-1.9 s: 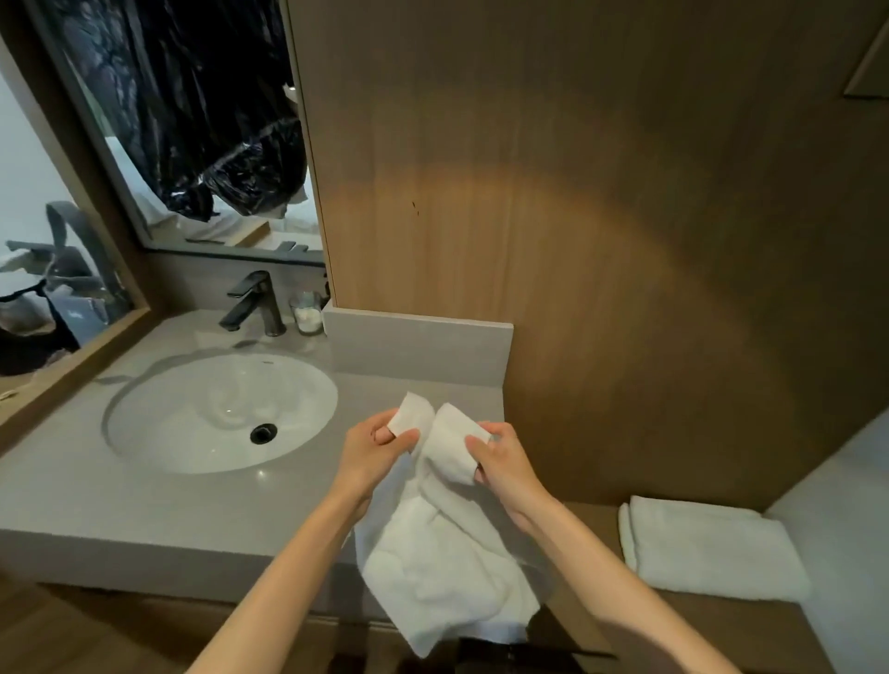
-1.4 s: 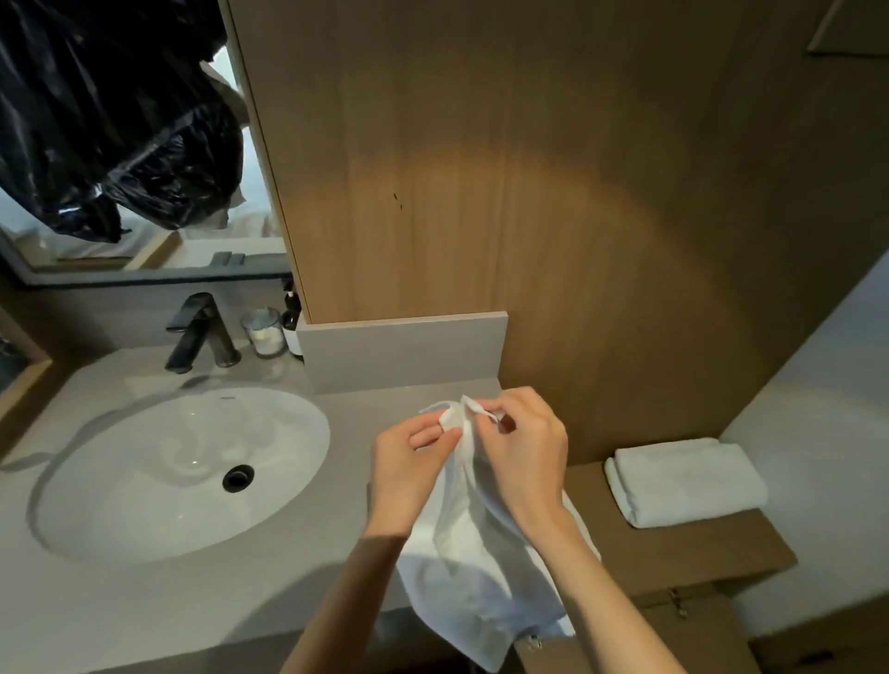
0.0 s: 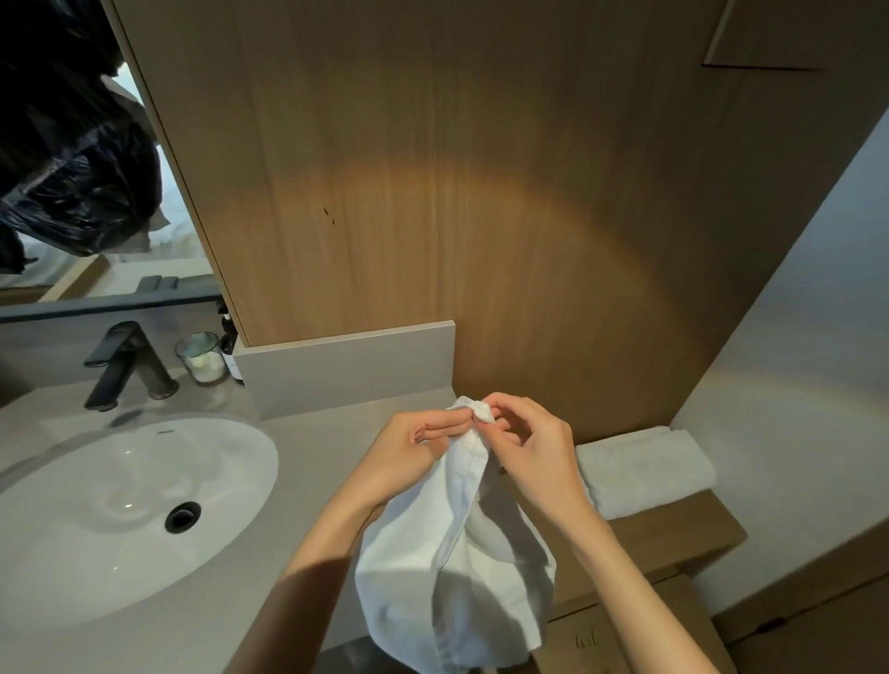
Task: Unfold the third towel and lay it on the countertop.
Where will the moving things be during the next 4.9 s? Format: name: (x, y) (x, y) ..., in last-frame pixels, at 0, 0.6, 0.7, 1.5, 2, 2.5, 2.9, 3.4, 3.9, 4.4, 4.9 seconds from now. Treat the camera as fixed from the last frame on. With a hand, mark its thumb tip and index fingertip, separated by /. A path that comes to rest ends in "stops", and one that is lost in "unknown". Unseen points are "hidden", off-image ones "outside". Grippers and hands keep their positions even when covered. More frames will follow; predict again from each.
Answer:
white hand towel: (456, 556) (581, 514) (602, 511) (642, 588) outside outside (370, 566) (376, 497) (376, 488) (378, 495) (377, 497)
left hand: (453, 431)/(478, 412) (529, 471)/(535, 421) (550, 477)/(555, 443) (453, 548)/(443, 556) outside outside/(119, 660) (208, 480)/(217, 442) (257, 417)/(266, 403) (351, 439)/(350, 420) (311, 442)/(302, 425) (335, 475)/(335, 447)
right hand: (480, 422)/(476, 405) (635, 374)/(617, 371) (668, 379)/(648, 377) (792, 483)/(777, 466) (692, 651)/(668, 632) (543, 557)/(526, 548) (502, 413)/(495, 406) (466, 385)/(466, 388) (370, 432)/(365, 415) (424, 416)/(427, 397) (414, 454)/(410, 430)

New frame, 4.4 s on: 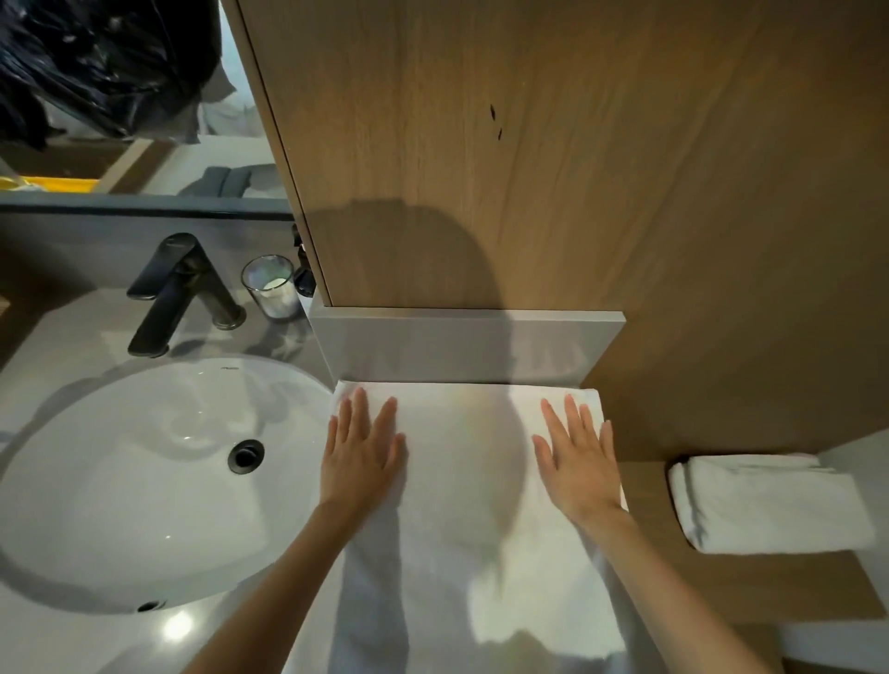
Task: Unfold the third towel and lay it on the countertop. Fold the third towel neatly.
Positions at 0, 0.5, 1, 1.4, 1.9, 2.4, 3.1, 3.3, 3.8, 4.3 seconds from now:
white hand towel: (469, 525) (469, 535) (475, 571) (471, 578) (468, 598) (470, 596) (462, 613) (467, 620) outside outside
left hand: (394, 435)/(384, 402) (421, 491)/(423, 449) (437, 525)/(429, 478) (405, 594)/(403, 536) outside/(409, 604) outside outside outside outside outside/(533, 665)
right hand: (546, 436)/(548, 398) (527, 489)/(522, 447) (506, 525)/(505, 479) (534, 592)/(532, 533) outside/(520, 604) outside/(586, 666) outside/(586, 649) outside/(585, 640) outside outside

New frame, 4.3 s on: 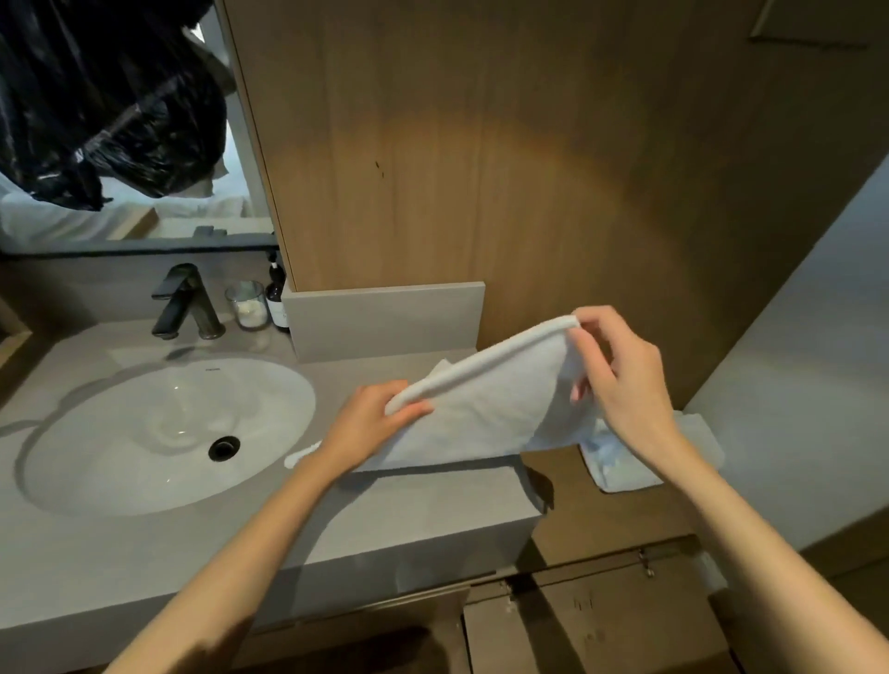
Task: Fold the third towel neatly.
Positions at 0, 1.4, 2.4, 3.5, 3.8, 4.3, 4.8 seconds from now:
white hand towel: (489, 406) (389, 423) (386, 446) (384, 452) (386, 449) (384, 454) (388, 477)
left hand: (433, 402)/(422, 409) (237, 390)/(235, 414) (265, 449)/(253, 468) (261, 486)/(243, 471) (373, 470)/(366, 438) (329, 504)/(321, 465) (275, 593)/(316, 521)
right hand: (571, 328)/(561, 322) (547, 380)/(533, 383) (498, 424)/(500, 428) (503, 457)/(501, 437) (382, 491)/(383, 462) (439, 487)/(439, 444) (490, 532)/(455, 483)

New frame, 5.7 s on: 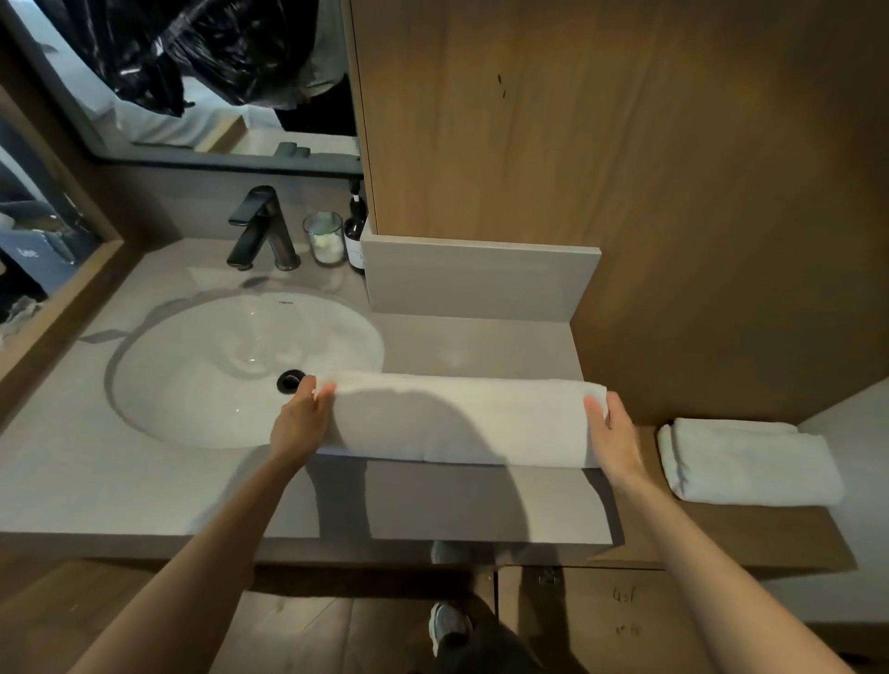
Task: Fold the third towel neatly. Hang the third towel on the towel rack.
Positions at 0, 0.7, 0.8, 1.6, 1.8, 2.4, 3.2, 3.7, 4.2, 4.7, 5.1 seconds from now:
white hand towel: (461, 420) (464, 412) (461, 410) (468, 409) (463, 411) (461, 411) (508, 268) outside hidden hidden hidden
left hand: (326, 384)/(320, 396) (337, 372)/(329, 381) (341, 370)/(330, 373) (434, 395)/(432, 362) (407, 390)/(402, 359) (375, 380)/(359, 357) (546, 144)/(589, 34) outside unknown
right hand: (589, 396)/(582, 403) (584, 395)/(597, 392) (578, 392)/(588, 368) (442, 398)/(446, 367) (474, 403)/(485, 369) (531, 390)/(552, 366) (544, 193)/(548, 178) unknown

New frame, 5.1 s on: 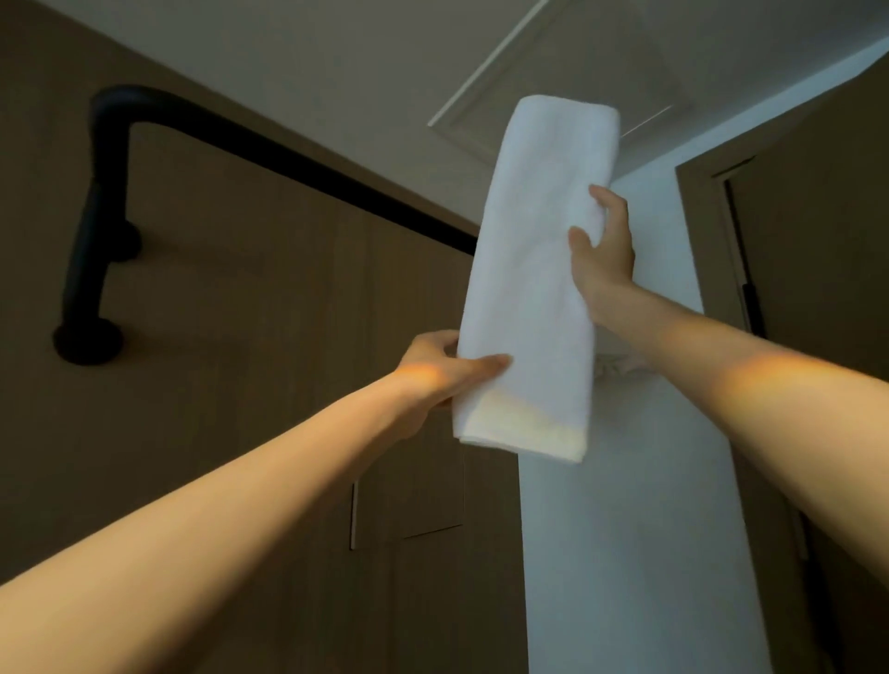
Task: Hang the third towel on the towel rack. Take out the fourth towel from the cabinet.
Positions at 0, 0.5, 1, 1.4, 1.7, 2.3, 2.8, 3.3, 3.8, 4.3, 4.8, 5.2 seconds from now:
white hand towel: (535, 285) (513, 267) (520, 307) (516, 320) (510, 316) (515, 314) (526, 310) (522, 306) (529, 310) (553, 367) hidden hidden
left hand: (509, 357)/(491, 344) (503, 322)/(480, 309) (516, 316)/(491, 304) (494, 299)/(475, 304) (482, 324)/(443, 280) (489, 369)/(483, 329) (520, 347)/(502, 330) (494, 346)/(492, 333) (501, 353)/(486, 325) (480, 513)/(461, 463) outside outside
right hand: (582, 230)/(590, 188) (540, 215)/(542, 186) (519, 222)/(513, 219) (487, 230)/(479, 225) (482, 236)/(477, 226) (482, 288)/(488, 239) (521, 328)/(510, 294) (520, 355)/(519, 310) (527, 368)/(523, 327) (535, 530)/(512, 485) outside outside

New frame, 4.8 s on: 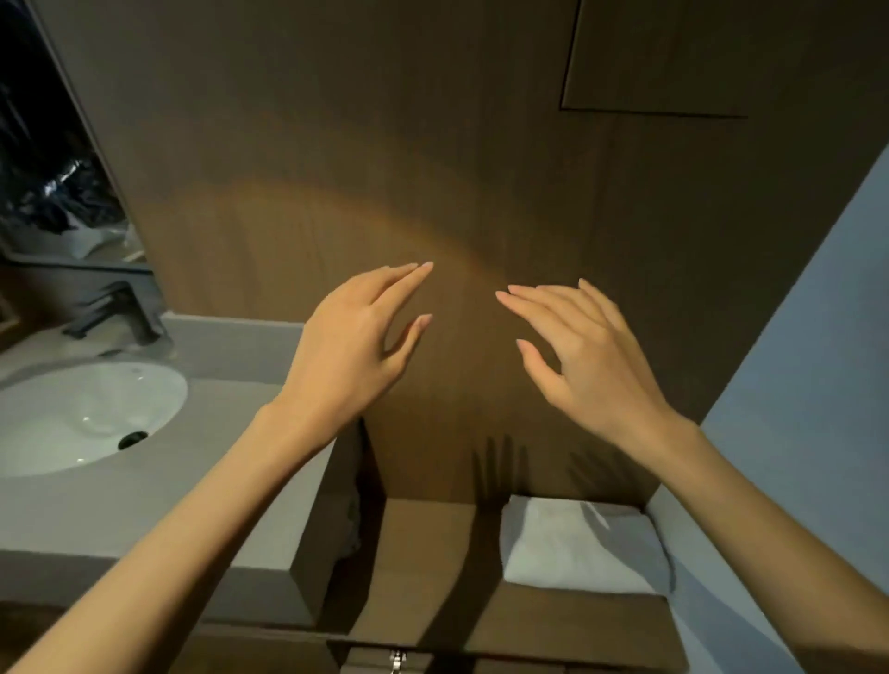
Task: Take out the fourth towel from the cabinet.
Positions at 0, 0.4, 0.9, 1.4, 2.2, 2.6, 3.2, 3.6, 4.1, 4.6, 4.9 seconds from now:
crumpled white towel: hidden hidden hidden hidden (542, 653) (542, 653) outside outside outside outside outside
left hand: (426, 317)/(424, 263) (370, 432)/(373, 393) (375, 511)/(389, 481) (409, 618)/(422, 589) (418, 656)/(437, 630) (432, 650)/(444, 633) (433, 655)/(444, 633) outside outside outside outside/(462, 670)
right hand: (521, 342)/(503, 295) (458, 449)/(445, 422) (443, 561)/(449, 529) outside/(461, 652) outside (539, 665)/(550, 663) outside outside outside outside outside

